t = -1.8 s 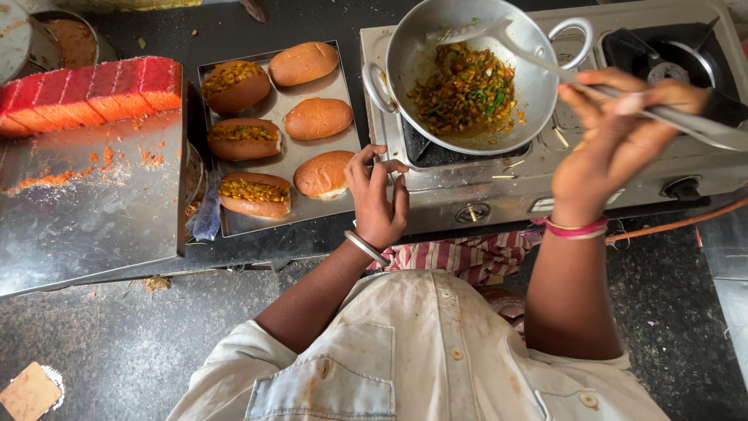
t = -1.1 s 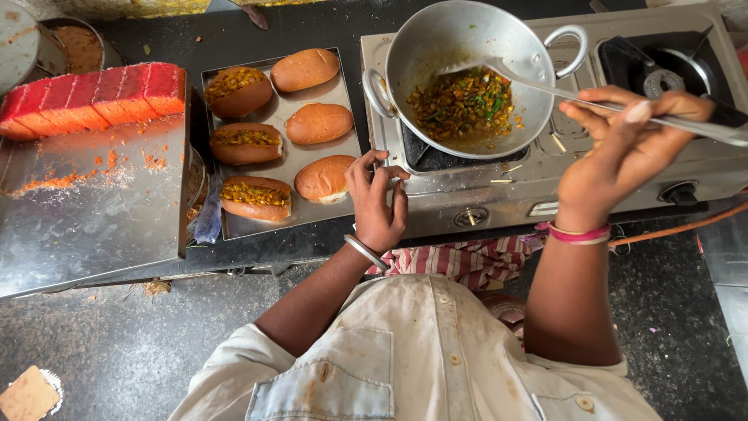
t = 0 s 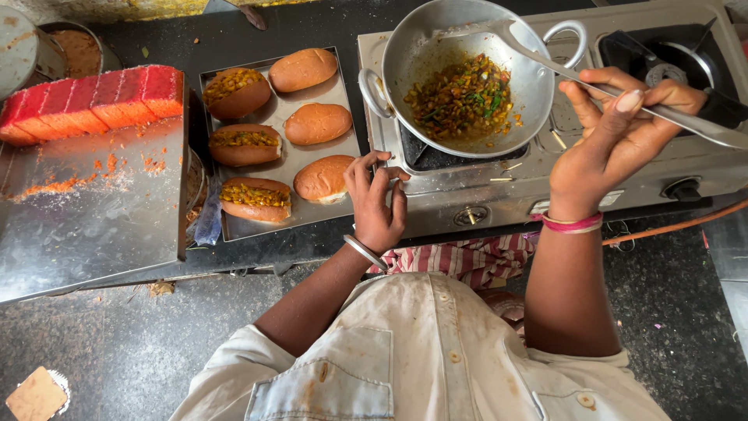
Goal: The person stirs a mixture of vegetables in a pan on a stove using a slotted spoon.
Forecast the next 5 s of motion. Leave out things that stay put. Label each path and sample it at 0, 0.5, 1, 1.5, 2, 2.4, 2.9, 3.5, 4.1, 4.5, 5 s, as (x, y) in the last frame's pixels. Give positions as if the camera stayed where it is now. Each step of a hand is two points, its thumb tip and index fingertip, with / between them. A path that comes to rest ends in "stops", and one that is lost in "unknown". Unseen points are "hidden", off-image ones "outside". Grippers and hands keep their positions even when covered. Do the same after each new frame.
metal slotted spoon: (563, 71) (567, 86) (573, 101) (567, 103) (572, 113) (577, 97) (574, 105) (566, 107) (576, 92) (580, 86) (577, 97)
right hand: (637, 93)/(647, 89) (641, 102)/(653, 98) (683, 136)/(705, 116) (683, 136)/(689, 121) (704, 140)/(694, 123) (692, 141)/(689, 122) (653, 119)/(666, 117) (658, 124)/(670, 120) (674, 136)/(688, 132) (668, 142)/(698, 134) (659, 114)/(673, 116)

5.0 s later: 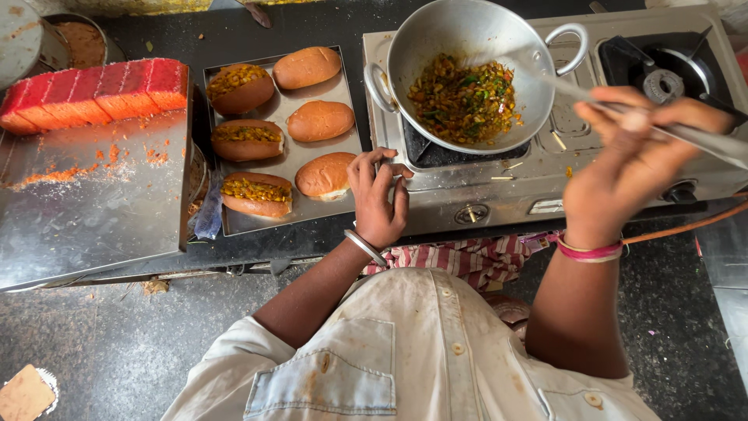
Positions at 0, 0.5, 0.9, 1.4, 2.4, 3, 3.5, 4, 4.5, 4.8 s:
metal slotted spoon: (579, 94) (556, 103) (585, 101) (590, 102) (589, 119) (590, 123) (598, 116) (592, 133) (574, 121) (587, 127)
right hand: (658, 110)/(671, 113) (631, 103)/(645, 110) (665, 124)/(676, 117) (654, 131)/(655, 134) (673, 138)/(675, 132) (702, 158)/(693, 142) (739, 175)/(695, 152) outside/(673, 170) (684, 123)/(648, 114) (713, 143)/(662, 121)

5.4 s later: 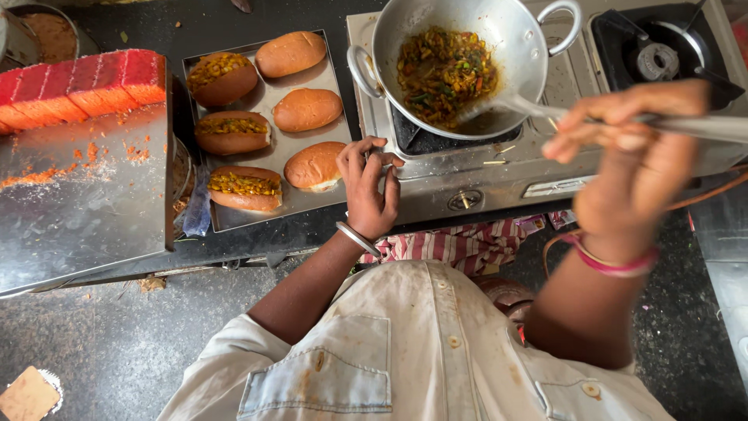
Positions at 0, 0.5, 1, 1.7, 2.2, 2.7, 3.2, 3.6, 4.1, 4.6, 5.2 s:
metal slotted spoon: (567, 115) (552, 114) (546, 98) (564, 103) (566, 108) (566, 96) (554, 124) (551, 117) (557, 92) (537, 94) (566, 80)
right hand: (633, 134)/(619, 120) (655, 118)/(630, 110) (600, 94)/(569, 100) (680, 154)/(618, 116) (663, 128)/(603, 111) (673, 141)/(602, 110) (610, 131)/(548, 118) (601, 126)/(548, 114) (614, 108)/(579, 97) (583, 101)/(551, 89) (613, 101)/(584, 83)

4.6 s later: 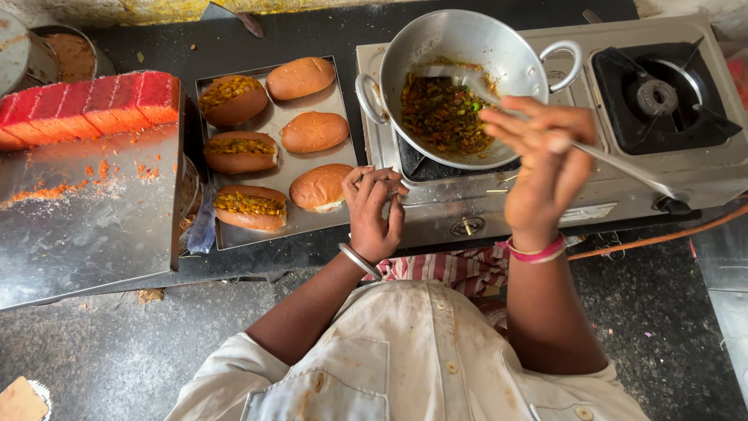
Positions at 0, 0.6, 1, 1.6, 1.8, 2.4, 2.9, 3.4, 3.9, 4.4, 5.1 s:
metal slotted spoon: (540, 126) (568, 115) (590, 106) (575, 121) (575, 131) (583, 146) (580, 158) (588, 154) stops
right hand: (584, 136)/(553, 122) (613, 138)/(585, 117) (659, 144)/(624, 114) (610, 130)/(577, 116) (652, 162)/(611, 137) (691, 223)/(648, 178) (630, 182)/(593, 159) (695, 208)/(634, 179) (681, 201)/(626, 174) (677, 201)/(620, 178) (676, 194)/(622, 173)

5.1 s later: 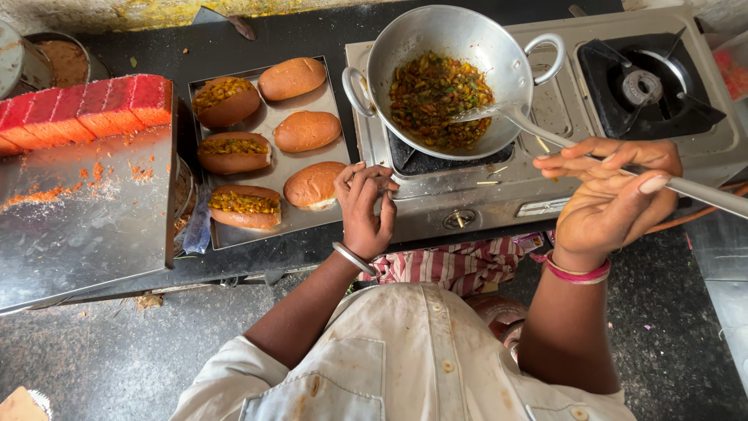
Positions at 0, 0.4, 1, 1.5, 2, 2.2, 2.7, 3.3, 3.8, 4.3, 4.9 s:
metal slotted spoon: (579, 149) (579, 147) (575, 141) (572, 130) (564, 127) (568, 126) (555, 129) (566, 138) (579, 145) (561, 145) (576, 150)
right hand: (665, 181)/(612, 163) (653, 171)/(605, 158) (637, 155)/(603, 150) (643, 135)/(602, 135) (624, 128)/(584, 128) (631, 117)/(591, 130) (587, 119)/(555, 130) (648, 173)/(607, 155) (683, 203)/(647, 169) (600, 166)/(586, 159) (618, 150)/(596, 152)

